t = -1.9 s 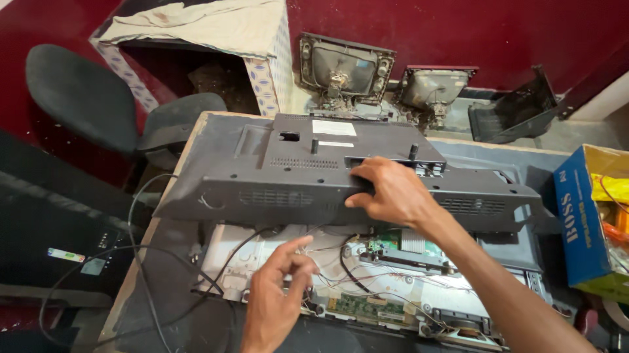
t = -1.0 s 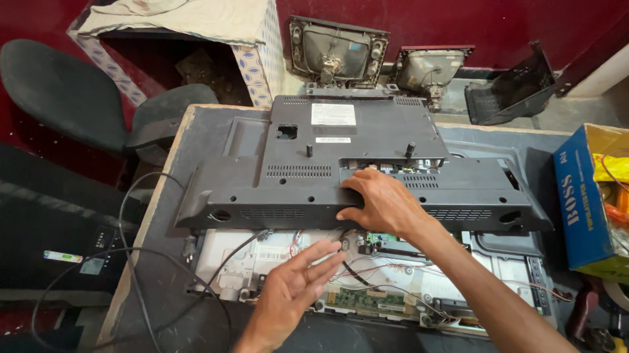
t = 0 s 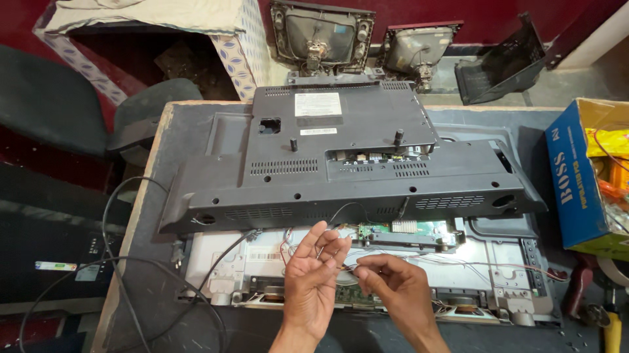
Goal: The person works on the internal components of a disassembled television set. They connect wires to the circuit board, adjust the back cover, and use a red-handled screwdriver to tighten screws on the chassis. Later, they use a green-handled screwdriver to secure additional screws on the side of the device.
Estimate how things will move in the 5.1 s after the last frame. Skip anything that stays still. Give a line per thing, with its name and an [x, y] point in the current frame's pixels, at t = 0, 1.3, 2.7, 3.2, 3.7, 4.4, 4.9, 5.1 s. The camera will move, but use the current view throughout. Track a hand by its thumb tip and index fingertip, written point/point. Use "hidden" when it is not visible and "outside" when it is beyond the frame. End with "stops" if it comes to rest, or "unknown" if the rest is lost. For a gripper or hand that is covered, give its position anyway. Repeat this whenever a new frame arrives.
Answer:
red-handled screwdriver: hidden hidden hidden hidden hidden [405, 212] [391, 213] [383, 214]
thin wire with connector: [346, 255] [368, 261] hidden [347, 253] [354, 257] hidden hidden hidden
left hand: [333, 262]/[324, 226] [353, 237]/[355, 239] [335, 247]/[338, 243] [345, 252]/[346, 239] [350, 246]/[357, 235] [342, 250]/[358, 227] [342, 258]/[359, 227] [350, 243]/[363, 223]
right hand: [362, 273]/[358, 264] [386, 251]/[386, 246] outside unknown

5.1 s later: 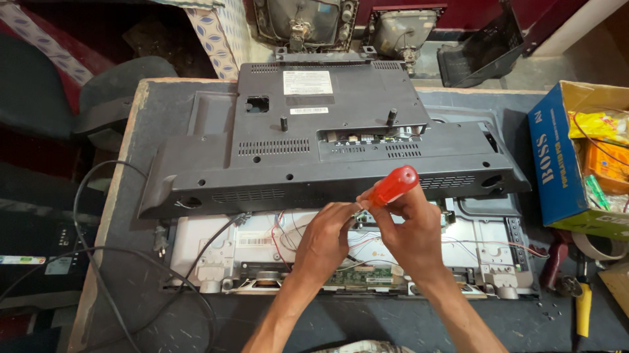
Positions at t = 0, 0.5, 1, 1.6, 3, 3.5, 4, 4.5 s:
red-handled screwdriver: [383, 192] [381, 192] [385, 195] [386, 183] [402, 187] [562, 231] outside outside
left hand: [348, 223]/[361, 203] [360, 216]/[375, 201] [363, 215]/[360, 211] [356, 212]/[361, 207] [343, 215]/[370, 196] [347, 220]/[343, 224] [352, 219]/[354, 217] [535, 335]/[530, 331]
right hand: [368, 201]/[377, 188] [365, 205]/[365, 182] [370, 197]/[373, 160] [374, 193]/[382, 137] [396, 187]/[421, 128] [575, 233]/outside outside outside

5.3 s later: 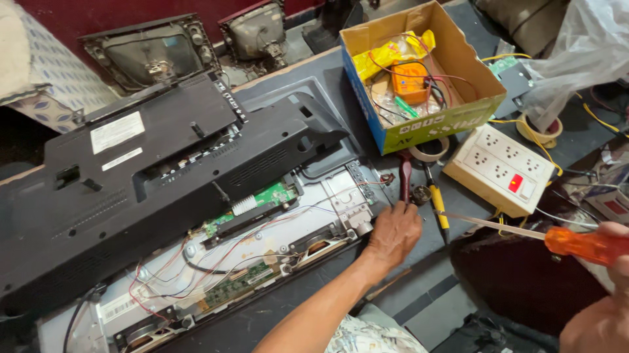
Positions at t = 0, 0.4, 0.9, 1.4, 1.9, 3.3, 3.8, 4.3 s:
red-handled screwdriver: [560, 240] [407, 213] [228, 204] [215, 199] [178, 203] [157, 206] [116, 214] [111, 213]
small black screw: hidden [290, 213] [217, 229] [212, 224] [213, 222] [172, 244] hidden hidden
left hand: [409, 229]/[411, 224] [291, 224]/[295, 217] [206, 232]/[213, 225] [201, 231]/[210, 226] [203, 229]/[212, 224] [206, 252]/[197, 229] [193, 254]/[185, 227] [200, 255]/[190, 227]
right hand: [605, 257]/[606, 252] [442, 213]/[475, 199] [242, 196]/[268, 155] [226, 191]/[248, 154] [189, 198]/[189, 159] [158, 204]/[147, 163] [129, 223]/[78, 178] [114, 226]/[65, 172]

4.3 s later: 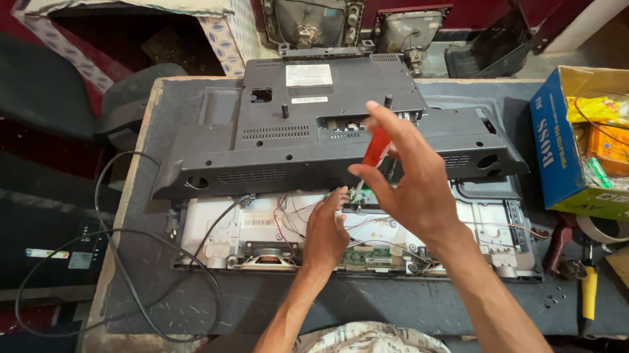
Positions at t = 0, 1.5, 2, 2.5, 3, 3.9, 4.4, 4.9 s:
red-handled screwdriver: [372, 157] [378, 164] [377, 161] [375, 159] [370, 159] [373, 160] [412, 177] [624, 282]
left hand: [339, 217]/[344, 189] [344, 222]/[348, 192] [344, 222]/[347, 192] [343, 222]/[346, 191] [341, 223]/[347, 193] [342, 222]/[345, 190] [344, 220]/[344, 189] [371, 218]/[374, 191]
right hand: [355, 167]/[371, 107] [361, 167]/[377, 116] [365, 168]/[379, 114] [361, 170]/[377, 115] [360, 170]/[372, 118] [366, 164]/[379, 124] [401, 186]/[417, 162] outside

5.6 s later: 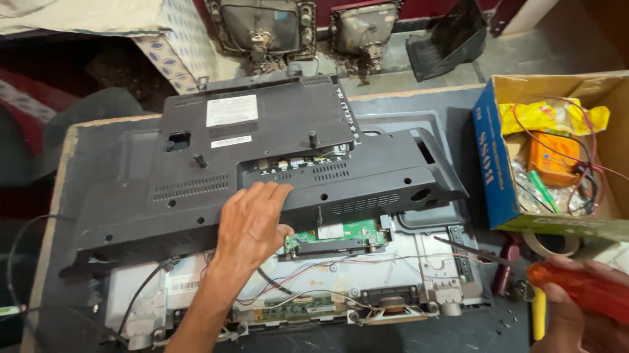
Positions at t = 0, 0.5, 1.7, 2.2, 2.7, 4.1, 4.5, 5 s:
black plastic TV back cover: [254, 175] [274, 162] [262, 144] [271, 146] [281, 150] [279, 176] [277, 177] [270, 175]
red-handled screwdriver: [545, 276] [558, 297] [535, 279] [523, 277] [519, 263] [466, 251] [458, 255] [456, 256]
left hand: [288, 231]/[288, 190] [288, 216]/[277, 162] [287, 181]/[271, 130] [289, 186]/[282, 138] [296, 198]/[291, 151] [329, 232]/[319, 192] [331, 235]/[315, 181] [329, 236]/[300, 191]
right hand: [553, 287]/[586, 282] [569, 311]/[602, 308] [544, 273]/[570, 268] [536, 272]/[559, 264] [527, 279]/[547, 270] [471, 267]/[480, 255] [465, 270]/[481, 254] [559, 325]/[577, 309]

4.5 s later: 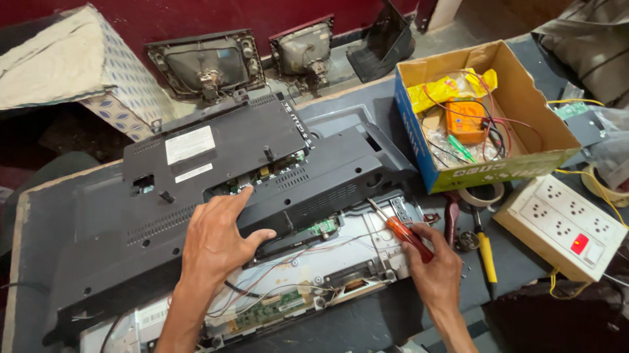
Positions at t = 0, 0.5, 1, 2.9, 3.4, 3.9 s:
blue and green cardboard box of tools: [480, 120] [480, 120] [480, 120] [501, 113] [506, 85] [519, 71]
left hand: [272, 236]/[247, 189] [265, 236]/[225, 199] [348, 308]/[339, 285] unknown
right hand: [407, 242]/[418, 225] [481, 270]/[492, 252] [533, 267]/[532, 253] [525, 180]/[521, 164] [528, 135]/[525, 127] [530, 109]/[532, 91]

